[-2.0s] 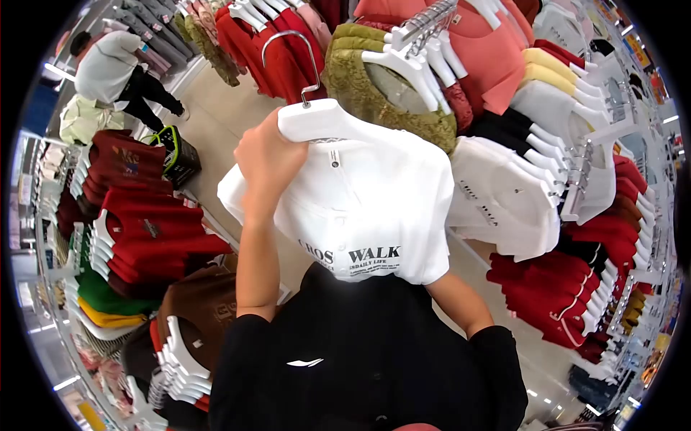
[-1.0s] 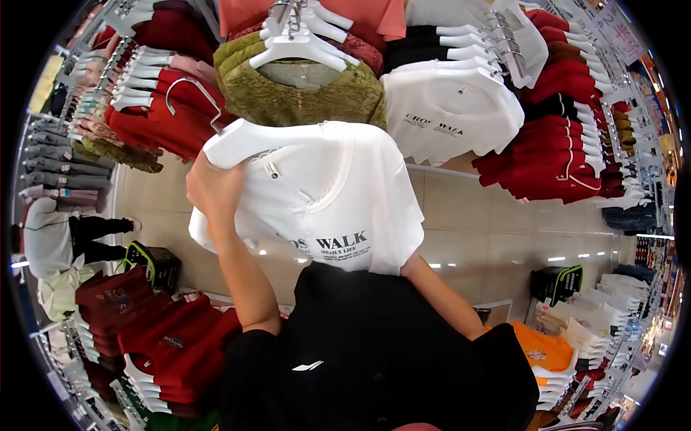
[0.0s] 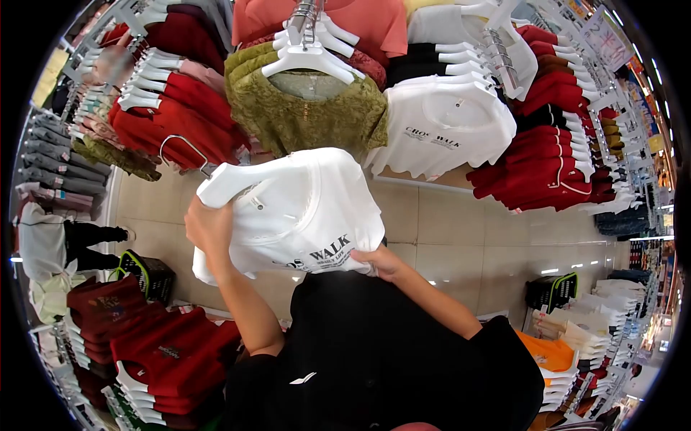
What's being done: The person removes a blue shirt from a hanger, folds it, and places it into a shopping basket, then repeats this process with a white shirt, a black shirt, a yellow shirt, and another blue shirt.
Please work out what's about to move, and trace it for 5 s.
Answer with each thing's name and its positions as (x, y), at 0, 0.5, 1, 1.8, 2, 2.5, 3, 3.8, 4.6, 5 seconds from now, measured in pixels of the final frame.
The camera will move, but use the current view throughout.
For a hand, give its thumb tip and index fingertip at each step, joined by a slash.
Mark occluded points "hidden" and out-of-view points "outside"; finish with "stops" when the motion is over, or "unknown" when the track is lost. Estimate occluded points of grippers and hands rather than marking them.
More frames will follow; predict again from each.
white CROS WALK T-shirt on hanger: (297, 213) (272, 245) (214, 239) (255, 243) (257, 240) (249, 245) (222, 233) (255, 228) (320, 181) (379, 156)
left hand: (229, 191)/(212, 188) (193, 202)/(181, 223) (137, 194)/(168, 173) (162, 169)/(179, 164) (159, 179)/(175, 174) (152, 187)/(165, 179) (102, 207)/(115, 191) (218, 159)/(199, 159) (278, 144)/(265, 134) (328, 150)/(294, 142)
right hand: (350, 254)/(345, 234) (341, 269)/(333, 249) (312, 209)/(327, 150) (377, 270)/(355, 242) (381, 269)/(360, 245) (363, 273)/(350, 246) (362, 239)/(360, 233) (362, 222)/(359, 208) (374, 159)/(388, 145) (439, 147)/(459, 146)

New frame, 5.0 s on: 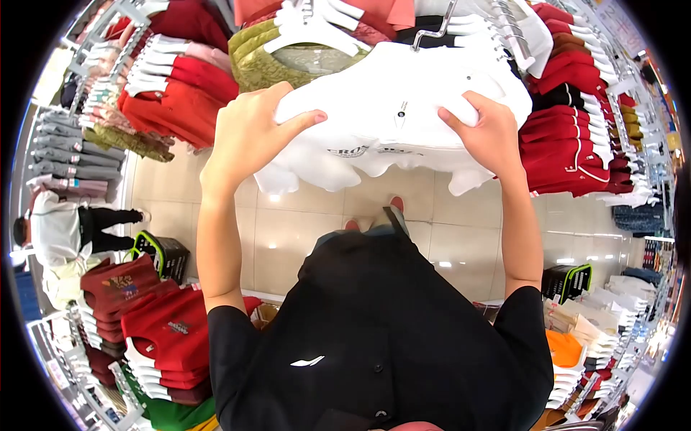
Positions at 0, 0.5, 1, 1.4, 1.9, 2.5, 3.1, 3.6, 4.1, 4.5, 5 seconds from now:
white CROS WALK T-shirt on hanger: (378, 124) (450, 143) (463, 125) (455, 121) (451, 120) (456, 123) stops
black zip-neck shirt: hidden (430, 23) (430, 23) (430, 23) (430, 23) (430, 23) (430, 23) (434, 21) (528, 52) (576, 72) (633, 139)
white plastic hanger: hidden hidden (478, 27) (478, 27) (478, 27) (478, 27) (478, 27) (479, 28) (534, 38) (596, 78) (652, 157)
left hand: (319, 116)/(286, 110) (440, 102)/(406, 88) (469, 99)/(441, 90) (458, 98)/(443, 89) (483, 44)/(488, 37) unknown
right hand: (442, 114)/(464, 113) (508, 133)/(514, 134) (518, 123)/(522, 125) (509, 116)/(516, 116) (514, 115)/(517, 107) (528, 101)/(529, 95) (506, 40)/(507, 33) (491, 40)/(488, 34) (541, 53)/(543, 49) (596, 95)/(600, 98) (647, 177)/(651, 180)

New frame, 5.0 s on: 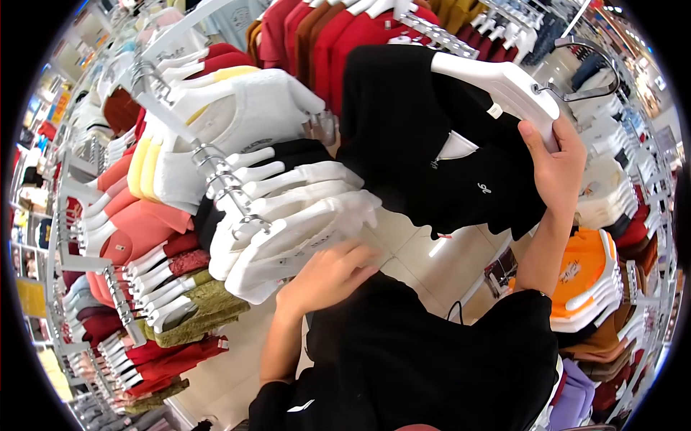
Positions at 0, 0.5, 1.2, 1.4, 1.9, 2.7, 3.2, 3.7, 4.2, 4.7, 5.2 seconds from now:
black zip-neck shirt: (437, 151) (536, 299) (470, 407) (491, 403) (578, 415) (619, 355) (559, 293) (559, 255) (586, 183) (533, 173) (510, 242)
white plastic hanger: (507, 84) (600, 220) (586, 421) (601, 413) (630, 374) (642, 314) (627, 248) (627, 218) (602, 190) (563, 171) (544, 218)
left hand: (369, 267)/(373, 254) (462, 253)/(464, 235) (474, 351)/(468, 346) (480, 357)/(467, 357) (541, 391)/(543, 394) (637, 285)/(642, 285) (616, 235)/(618, 220) (615, 200)/(612, 193) (596, 172)/(590, 166) (544, 165)/(542, 147) (503, 260)/(490, 242)
right hand: (523, 120)/(533, 106) (586, 252)/(602, 238) (564, 430)/(584, 402) (577, 425)/(591, 400) (613, 387)/(622, 367) (641, 315)/(638, 303) (535, 291)/(526, 274) (547, 285)/(540, 271) (603, 221)/(612, 204) (570, 186)/(570, 182) (546, 236)/(543, 218)

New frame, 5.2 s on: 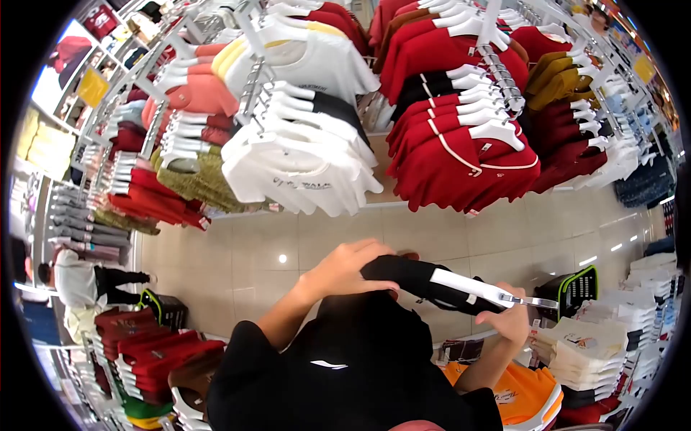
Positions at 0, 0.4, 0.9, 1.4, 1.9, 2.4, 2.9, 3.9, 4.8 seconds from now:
black zip-neck shirt: (421, 280) (371, 282) (320, 224) (321, 200) (291, 205) (248, 207) (241, 202) (269, 203) (414, 274)
white plastic hanger: (475, 289) (440, 291) (397, 221) (380, 217) (481, 215) (320, 59) (277, 67) (287, 80) hidden
left hand: (395, 286)/(393, 256) (339, 287)/(334, 255) (268, 189)/(268, 190) (281, 162)/(280, 170) (302, 212)/(302, 214) (263, 230)/(261, 231) (252, 224)/(250, 226) (275, 233)/(271, 231) (401, 288)/(412, 282)
right hand: (471, 315)/(487, 299) (447, 313)/(466, 308) (414, 246)/(428, 236) (395, 241)/(411, 236) (467, 227)/(476, 213) (342, 74)/(357, 71) (297, 69)/(302, 62) (345, 116)/(348, 108) (416, 300)/(451, 271)

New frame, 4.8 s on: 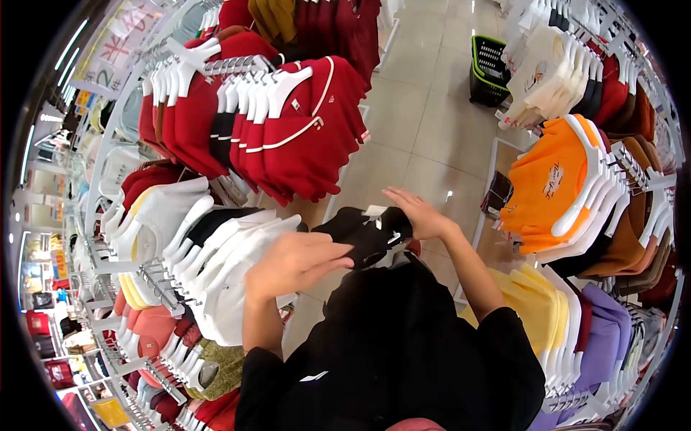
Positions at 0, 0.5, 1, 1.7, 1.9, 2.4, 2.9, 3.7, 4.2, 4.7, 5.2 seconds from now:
black zip-neck shirt: (362, 235) (404, 179) (427, 148) (442, 24) (437, 23) (447, 13) (477, 18) (484, 35) (484, 2) outside outside
left hand: (347, 263)/(345, 251) (346, 150)/(340, 146) (402, 91)/(402, 86) outside/(374, 5) outside/(375, 1) outside outside (454, 18)/(453, 19) outside outside outside
right hand: (403, 235)/(387, 192) (459, 178)/(466, 168) (467, 197)/(467, 186) (542, 44)/(522, 35) (502, 48)/(513, 46) (501, 46)/(499, 35) (520, 44)/(519, 38) (522, 62)/(518, 58) (510, 10)/(509, 14) outside outside

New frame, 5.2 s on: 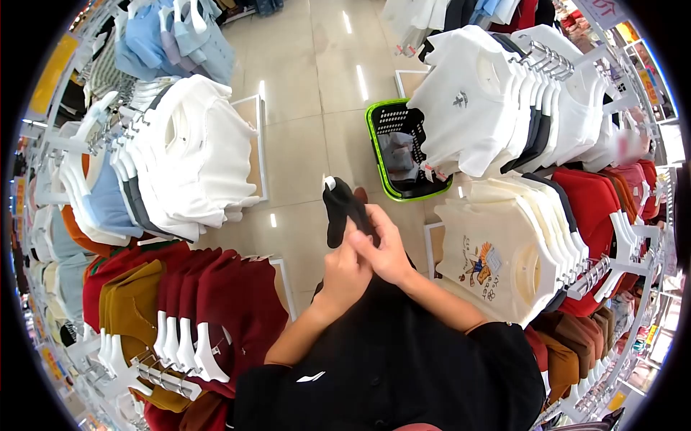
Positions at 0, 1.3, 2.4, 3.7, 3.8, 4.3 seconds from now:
black zip-neck shirt: (345, 210) (365, 69) outside outside outside outside
left hand: (368, 240)/(354, 210) (353, 75)/(358, 67) outside outside outside outside
right hand: (351, 232)/(352, 217) (379, 70)/(375, 57) (370, 6)/outside (344, 16)/(344, 8) (343, 15)/(341, 5) (392, 22)/(396, 16)

